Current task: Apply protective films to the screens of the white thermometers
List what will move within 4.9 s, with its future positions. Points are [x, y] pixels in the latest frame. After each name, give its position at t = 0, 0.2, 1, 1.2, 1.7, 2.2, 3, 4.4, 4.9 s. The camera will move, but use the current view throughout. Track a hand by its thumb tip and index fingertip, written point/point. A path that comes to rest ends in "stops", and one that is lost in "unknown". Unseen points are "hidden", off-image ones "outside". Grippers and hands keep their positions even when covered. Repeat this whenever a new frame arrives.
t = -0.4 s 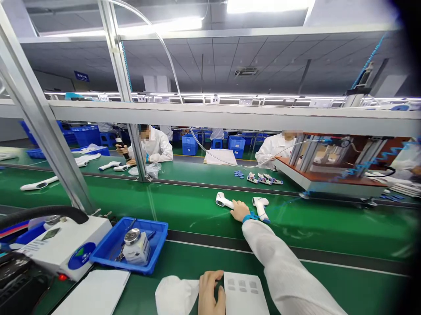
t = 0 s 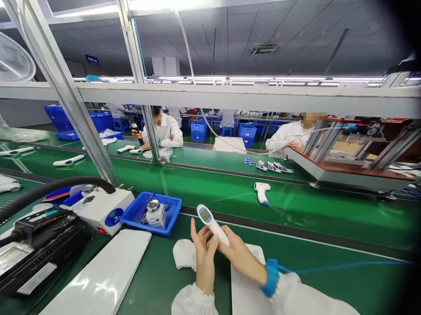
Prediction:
white thermometer: [212, 224] [212, 250] outside outside outside outside outside stops
small clear protective film: hidden hidden hidden outside outside [257, 308] [253, 305] stops
left hand: [212, 231]/[193, 220] [218, 237]/[195, 222] outside/[240, 275] outside/[240, 274] outside/[241, 275] outside/[241, 275] outside/[242, 276] outside/[240, 278] [252, 314]/[239, 278]
right hand: [214, 238]/[215, 237] [218, 288]/[214, 270] outside outside outside outside [257, 297]/[259, 303] [250, 293]/[251, 289] [255, 302]/[248, 287]

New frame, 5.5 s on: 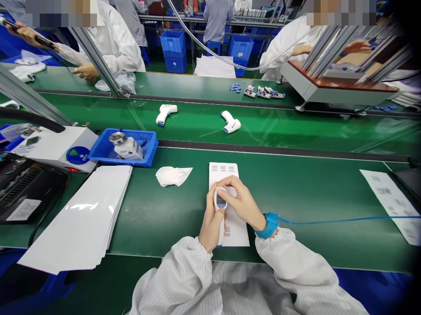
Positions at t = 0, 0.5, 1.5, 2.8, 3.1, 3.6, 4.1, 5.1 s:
white thermometer: [220, 207] [215, 203] [149, 112] stops
white thermometer: [230, 123] [230, 123] [203, 114] [215, 222] [221, 222] [218, 216] [215, 216] [216, 213]
small clear protective film: hidden hidden hidden hidden hidden [225, 224] [230, 251] [219, 205]
left hand: [223, 206]/[215, 185] [225, 204]/[207, 180] [201, 182]/[207, 177] [226, 211]/[210, 189] [227, 213]/[213, 193] [224, 210]/[210, 188] [224, 210]/[213, 188] [224, 215]/[215, 189]
right hand: [220, 191]/[218, 190] [218, 209]/[218, 186] [202, 116]/[207, 115] [233, 228]/[230, 228] [233, 232]/[228, 228] [228, 223]/[225, 225] [233, 248]/[235, 254] [224, 199]/[223, 201]

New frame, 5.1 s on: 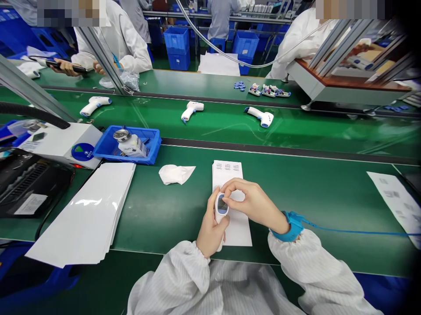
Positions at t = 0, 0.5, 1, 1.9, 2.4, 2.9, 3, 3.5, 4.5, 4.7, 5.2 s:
white thermometer: [221, 213] [221, 212] [221, 212] [222, 212] [223, 212] [222, 212] [222, 212] [223, 210] [208, 82] stops
white thermometer: [261, 116] [261, 116] [261, 116] [261, 116] [261, 116] [261, 116] [261, 116] [261, 116] [261, 116] [162, 73] [120, 70]
left hand: [227, 215]/[218, 188] [229, 214]/[218, 188] [227, 215]/[217, 188] [228, 213]/[217, 188] [226, 210]/[216, 188] [222, 207]/[215, 189] [222, 207]/[216, 189] [228, 214]/[216, 189] [207, 174]/[212, 164] [207, 175]/[213, 167] [192, 167]/[185, 154]
right hand: [227, 198]/[227, 201] [225, 213]/[227, 214] [225, 200]/[225, 201] [225, 197]/[225, 200] [225, 197]/[225, 199] [225, 197]/[225, 200] [225, 197]/[225, 199] [220, 197]/[220, 193] [212, 119]/[218, 114] [192, 112]/[197, 111] [196, 125]/[193, 120]

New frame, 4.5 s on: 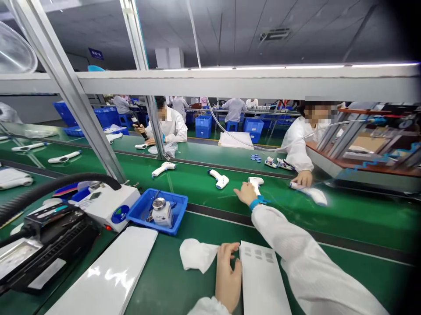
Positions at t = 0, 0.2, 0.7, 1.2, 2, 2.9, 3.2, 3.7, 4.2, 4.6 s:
white thermometer: [219, 179] [215, 177] [215, 202] [251, 267] [268, 308] [267, 308] [266, 306] [265, 306] [265, 306] [265, 310]
small clear protective film: hidden hidden hidden hidden [270, 254] [277, 307] [267, 286] stops
left hand: [236, 262]/[242, 248] [235, 263]/[242, 252] [221, 250]/[214, 231] [260, 266]/[233, 236] [274, 293]/[248, 259] [272, 294]/[249, 257] [274, 296]/[249, 257] [272, 301]/[251, 256] [272, 303]/[251, 257] [263, 289]/[247, 261]
right hand: [237, 189]/[242, 185] [218, 181]/[222, 179] [223, 197]/[221, 192] [247, 259]/[236, 239] [271, 250]/[267, 250] outside [274, 288]/[274, 292] [268, 278]/[268, 281] stops

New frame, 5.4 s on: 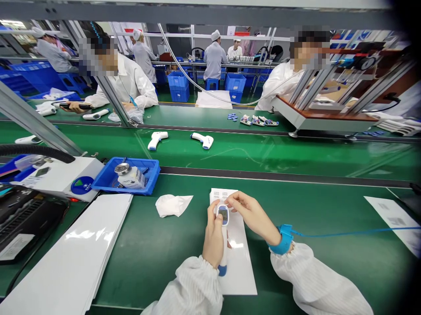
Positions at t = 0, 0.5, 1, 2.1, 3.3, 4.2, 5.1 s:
white thermometer: [224, 229] [224, 228] [215, 220] [196, 138] stops
white thermometer: [203, 140] [203, 140] [203, 140] [167, 136] [215, 233] [219, 227] [216, 225]
small clear protective film: hidden hidden hidden hidden hidden [223, 199] [218, 213]
left hand: [219, 211]/[218, 201] [226, 219]/[219, 201] [225, 228]/[207, 195] unknown
right hand: [228, 200]/[226, 204] [225, 203]/[220, 205] [217, 218]/[216, 199] [176, 139]/[178, 135] [231, 233]/[220, 214] [225, 196]/[223, 200] [222, 208]/[223, 212]

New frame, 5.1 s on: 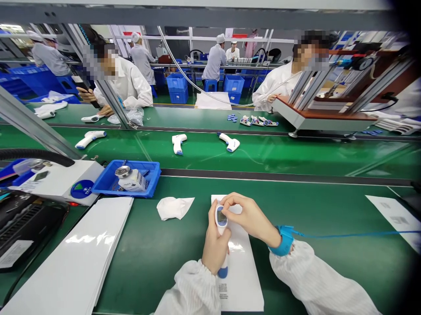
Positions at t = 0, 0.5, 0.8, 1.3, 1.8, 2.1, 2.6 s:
right hand: [225, 210]/[226, 214] [224, 208]/[224, 212] [223, 208]/[224, 212] [222, 207]/[224, 211] [218, 210]/[216, 206] [223, 205]/[217, 205] [222, 208]/[224, 208]

